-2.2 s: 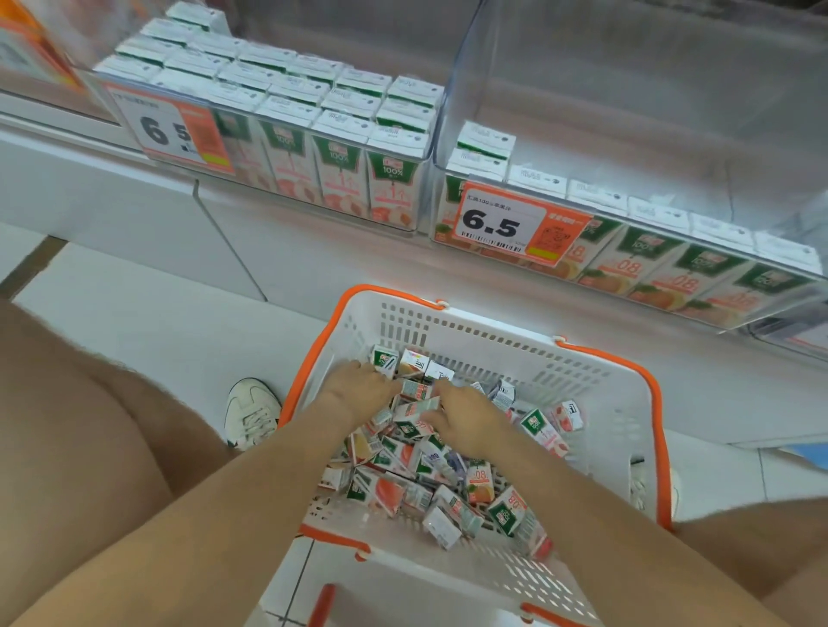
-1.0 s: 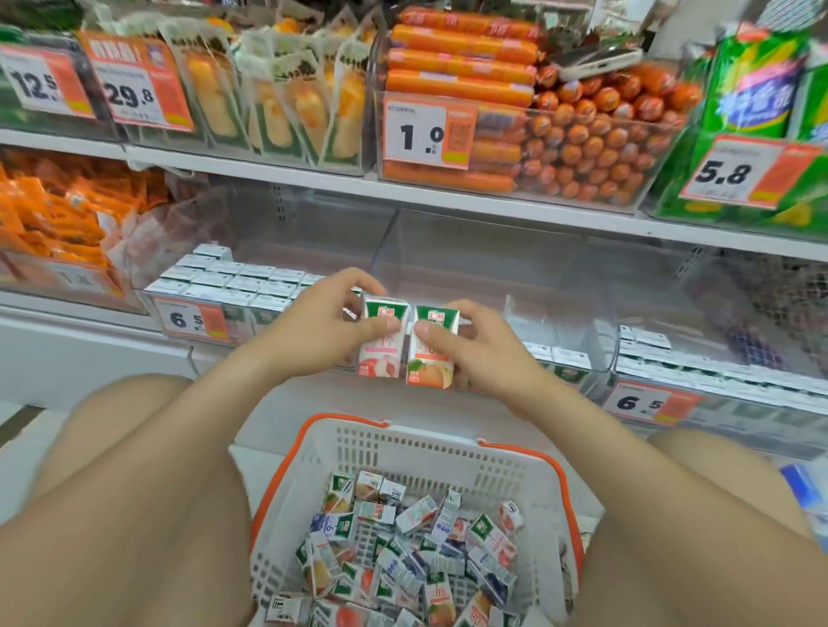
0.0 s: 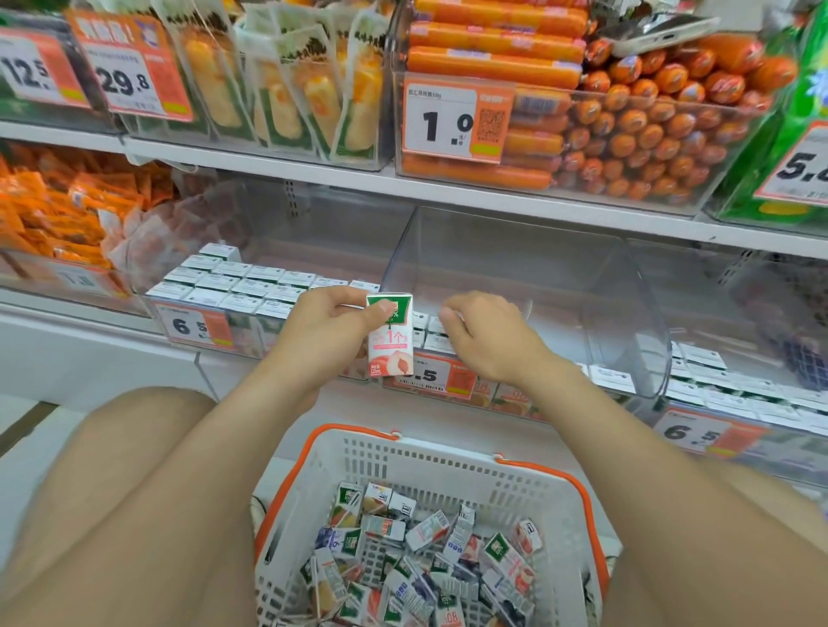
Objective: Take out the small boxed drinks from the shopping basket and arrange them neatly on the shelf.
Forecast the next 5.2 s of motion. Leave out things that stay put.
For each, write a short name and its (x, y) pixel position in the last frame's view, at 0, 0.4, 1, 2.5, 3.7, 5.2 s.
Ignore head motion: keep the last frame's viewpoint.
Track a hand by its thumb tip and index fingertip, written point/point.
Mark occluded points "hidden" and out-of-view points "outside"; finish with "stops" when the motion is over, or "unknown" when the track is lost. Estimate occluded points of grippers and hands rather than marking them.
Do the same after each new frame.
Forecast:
peach juice carton: (391, 335) (333, 282) (247, 246) (245, 259) stops
orange juice carton: hidden hidden hidden hidden (399, 485) (477, 308)
grape juice carton: hidden hidden hidden hidden (430, 463) (535, 317)
left hand: (387, 303)/(378, 302) (293, 245)/(318, 252) (254, 301)/(238, 287) (321, 551)/(330, 559) (404, 467)/(400, 452) (482, 296)/(481, 279)
right hand: (445, 306)/(455, 337) (345, 280)/(347, 257) (247, 248)/(263, 245) (429, 570)/(413, 566) (434, 437)/(414, 438) (547, 299)/(547, 268)

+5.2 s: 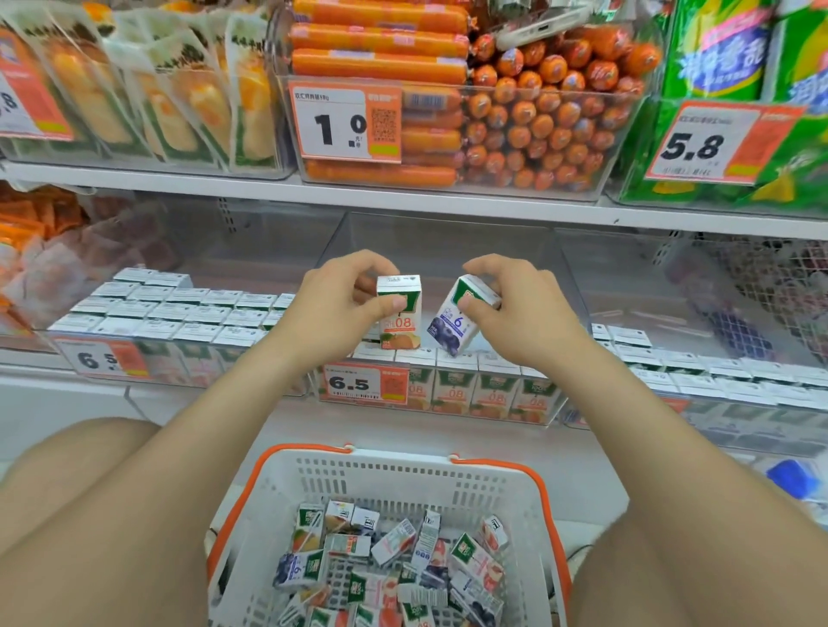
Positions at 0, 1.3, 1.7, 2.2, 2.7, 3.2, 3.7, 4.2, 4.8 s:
orange juice carton: (400, 312) (416, 336) stops
grape juice carton: (462, 314) (718, 290) (674, 335) (671, 338) stops
peach juice carton: hidden hidden hidden hidden hidden hidden hidden outside (395, 566)
peach juice carton: hidden hidden hidden hidden hidden hidden hidden outside (441, 546)
left hand: (403, 298)/(400, 281) (641, 343)/(632, 308) (646, 384)/(603, 363) (620, 374)/(618, 357) (429, 543)/(430, 552) outside (400, 622)/outside outside/(398, 626) (400, 536)/(403, 534)
right hand: (469, 295)/(468, 265) (732, 287)/(736, 251) (676, 340)/(664, 315) (679, 343)/(649, 323) (495, 585)/(512, 604) outside outside outside (451, 509)/(441, 506)

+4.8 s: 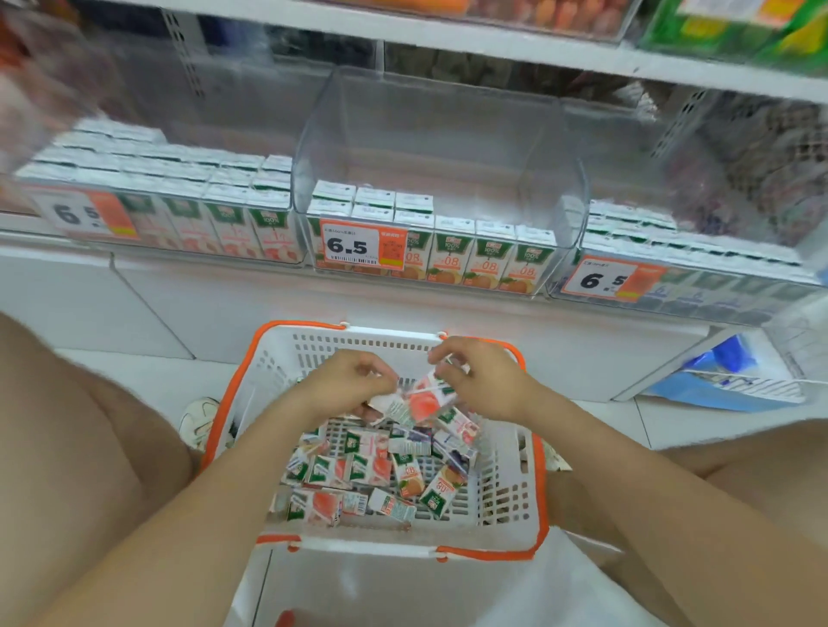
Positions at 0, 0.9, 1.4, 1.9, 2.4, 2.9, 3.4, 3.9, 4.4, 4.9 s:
peach juice carton: (391, 407) (321, 276) (137, 84) (182, 140) (178, 138) stops
peach juice carton: (431, 394) (374, 305) (213, 102) (200, 120) (209, 131) (217, 142) stops
grape juice carton: (302, 425) (302, 425) (302, 425) (302, 425) (302, 425) (302, 425) (313, 423) (325, 421) (338, 419) (364, 364)
grape juice carton: hidden hidden hidden hidden hidden hidden hidden hidden (394, 410) (407, 355)
left hand: (395, 385)/(397, 384) (327, 262)/(325, 254) (126, 85)/(122, 61) (150, 133)/(189, 130) (164, 148)/(191, 156) (297, 360)/(308, 367) (304, 413)/(337, 388) (299, 440)/(312, 412) (350, 412)/(339, 394) (378, 340)/(367, 335)
right hand: (442, 363)/(432, 362) (355, 274)/(374, 280) (214, 116)/(215, 81) (200, 118)/(220, 117) (209, 127)/(217, 133) (364, 372)/(377, 388) (430, 426)/(417, 431) (423, 450)/(418, 425) (397, 404)/(384, 396) (390, 333)/(410, 340)

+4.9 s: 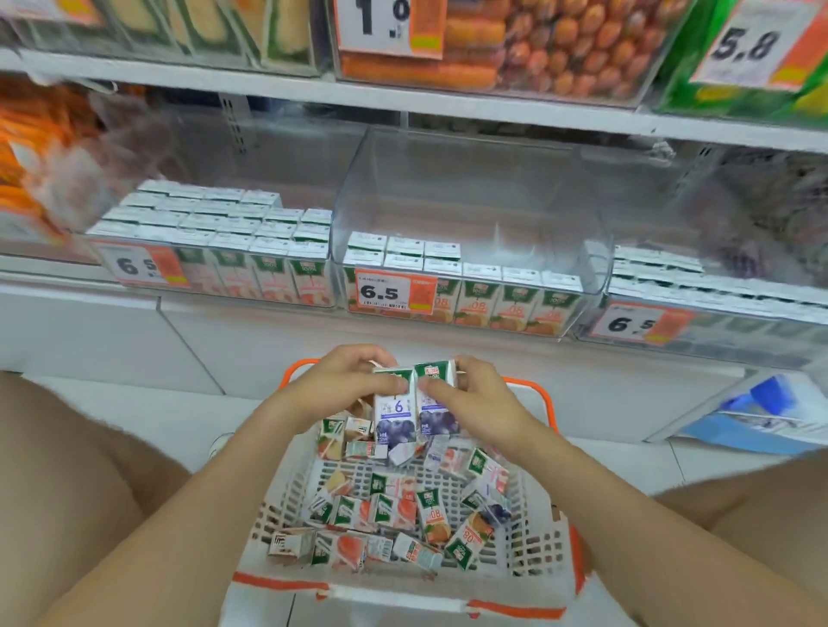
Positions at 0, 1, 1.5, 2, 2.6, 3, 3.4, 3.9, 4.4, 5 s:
grape juice carton: (395, 407) (659, 214) (696, 233) (743, 236) (784, 276) (763, 271) stops
grape juice carton: (436, 398) (712, 227) (702, 258) hidden hidden hidden (718, 266) stops
left hand: (410, 384)/(397, 379) (667, 204)/(664, 181) (707, 224)/(708, 202) (751, 214)/(729, 191) (730, 306)/(689, 278) (645, 297)/(638, 299) (433, 406)/(428, 418) (375, 487)/(387, 486) (375, 526)/(391, 498) (393, 535)/(407, 501)
right hand: (421, 377)/(439, 383) (739, 232)/(747, 188) (737, 268)/(719, 247) (743, 239)/(747, 184) (770, 283)/(739, 255) (699, 277)/(681, 280) (502, 450)/(504, 458) (492, 491)/(484, 486) (481, 509)/(477, 496) (483, 507)/(473, 506)

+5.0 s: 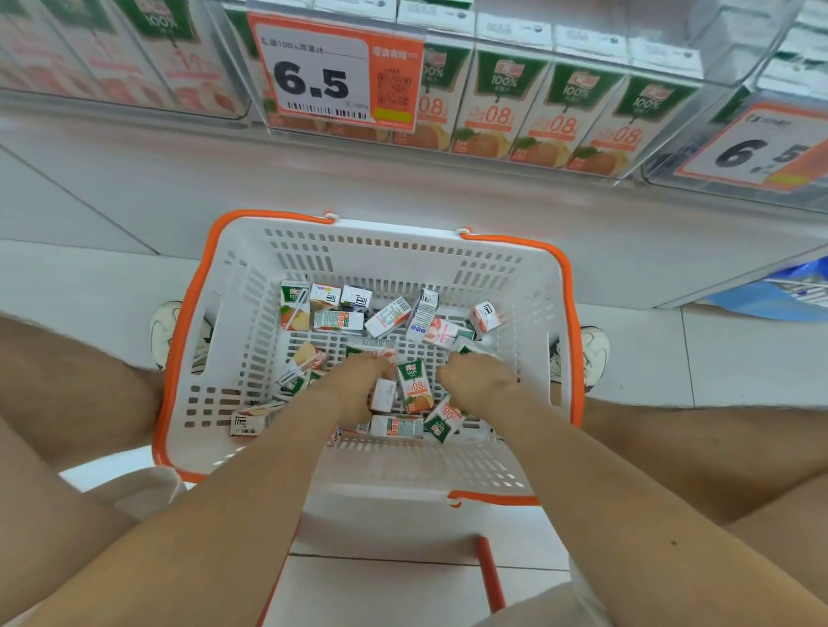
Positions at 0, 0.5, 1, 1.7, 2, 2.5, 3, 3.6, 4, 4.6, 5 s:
peach juice carton: (383, 394) (401, 368) (435, 342) (667, 210) outside outside outside outside outside outside outside
grape juice carton: hidden (462, 365) (497, 307) outside outside outside outside stops
left hand: (370, 411)/(386, 376) (408, 374)/(383, 352) (448, 296)/(428, 282) (675, 163)/(667, 102) outside outside outside outside outside outside (67, 74)/(52, 51)
right hand: (471, 384)/(460, 382) (468, 357)/(465, 327) (511, 254)/(496, 274) outside outside outside outside outside outside outside outside/(69, 24)

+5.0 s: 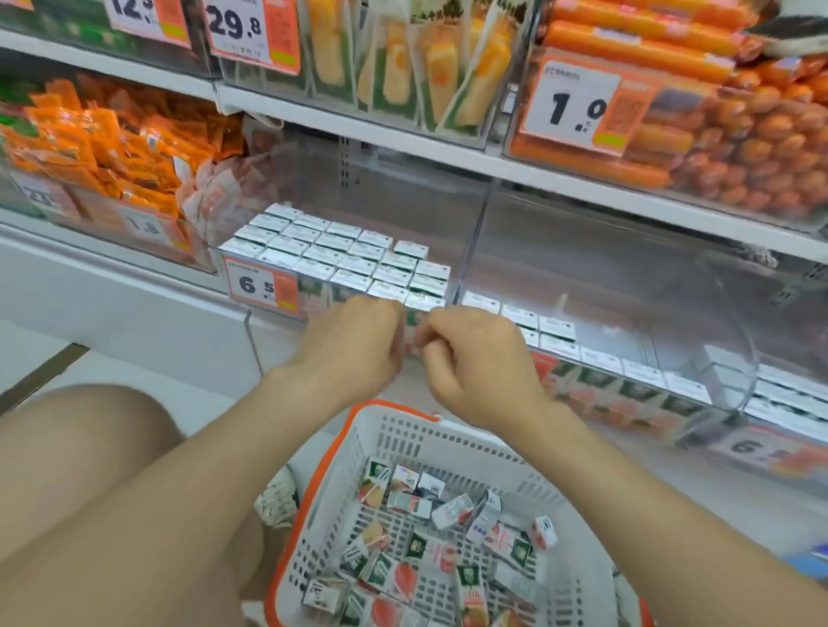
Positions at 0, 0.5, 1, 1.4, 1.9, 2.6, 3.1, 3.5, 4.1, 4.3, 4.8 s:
orange juice carton: (404, 480) (404, 480) (404, 480) (406, 484) (394, 468) (462, 468) (501, 388) (442, 337) (389, 241) (389, 246) (396, 251)
peach juice carton: (452, 511) (452, 511) (452, 511) (444, 523) (445, 500) (526, 463) (579, 389) (539, 367) (439, 222) (434, 234) hidden
left hand: (392, 350)/(394, 343) (412, 492)/(415, 494) (388, 504)/(410, 468) (381, 517)/(398, 482) (403, 464)/(391, 471) (461, 455)/(479, 449) (529, 443)/(532, 396) (462, 338)/(448, 305) (391, 239)/(386, 219) (384, 236)/(378, 223) (388, 241)/(397, 215)
right hand: (440, 344)/(427, 347) (487, 505)/(477, 511) (487, 526)/(471, 503) (480, 539)/(461, 497) (461, 513)/(466, 505) (504, 484)/(505, 465) (561, 406)/(566, 379) (561, 339)/(524, 368) (448, 241)/(442, 204) (445, 244)/(446, 228) (438, 258)/(432, 264)

